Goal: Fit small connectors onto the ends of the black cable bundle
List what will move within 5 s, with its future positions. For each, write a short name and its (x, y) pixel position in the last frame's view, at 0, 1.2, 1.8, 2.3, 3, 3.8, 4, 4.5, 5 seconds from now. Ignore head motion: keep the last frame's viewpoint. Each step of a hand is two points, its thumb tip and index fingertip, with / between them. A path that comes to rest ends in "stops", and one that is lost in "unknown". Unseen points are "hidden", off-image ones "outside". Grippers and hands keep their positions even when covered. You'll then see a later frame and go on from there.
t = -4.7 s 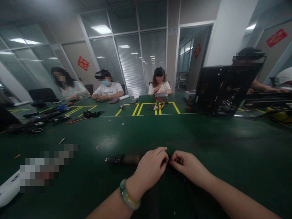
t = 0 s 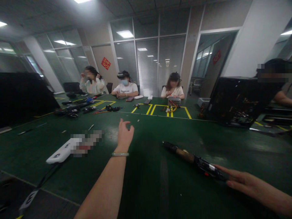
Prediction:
black and brown cylindrical tool with cable: (195, 161) (150, 151) (150, 153) (152, 152) (153, 153) (153, 155) (152, 156) (154, 153) (154, 153)
left hand: (132, 127)/(131, 123) (178, 162)/(177, 153) (175, 160)/(177, 154) (178, 159)/(177, 155) (178, 161)/(179, 158) (180, 163)/(181, 162) (180, 164)/(180, 163) (178, 159)/(178, 158) (178, 161)/(180, 158)
right hand: (227, 180)/(216, 167) (202, 191)/(200, 185) (181, 172)/(182, 175) (185, 165)/(187, 168) (185, 160)/(186, 163) (185, 163)/(187, 166) (184, 163)/(187, 167) (184, 162)/(185, 165) (184, 161)/(186, 164)

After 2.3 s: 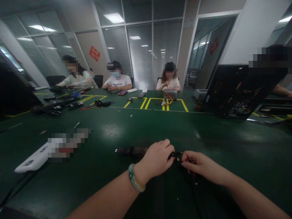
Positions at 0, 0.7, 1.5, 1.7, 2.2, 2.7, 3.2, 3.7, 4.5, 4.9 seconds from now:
left hand: (174, 158)/(173, 154) (175, 161)/(175, 157) (177, 163)/(178, 161) (176, 163)/(176, 162) (174, 157)/(175, 157) (174, 160)/(176, 157) (174, 160)/(175, 158) (175, 161)/(175, 159) (175, 162)/(176, 159) (174, 160)/(177, 159)

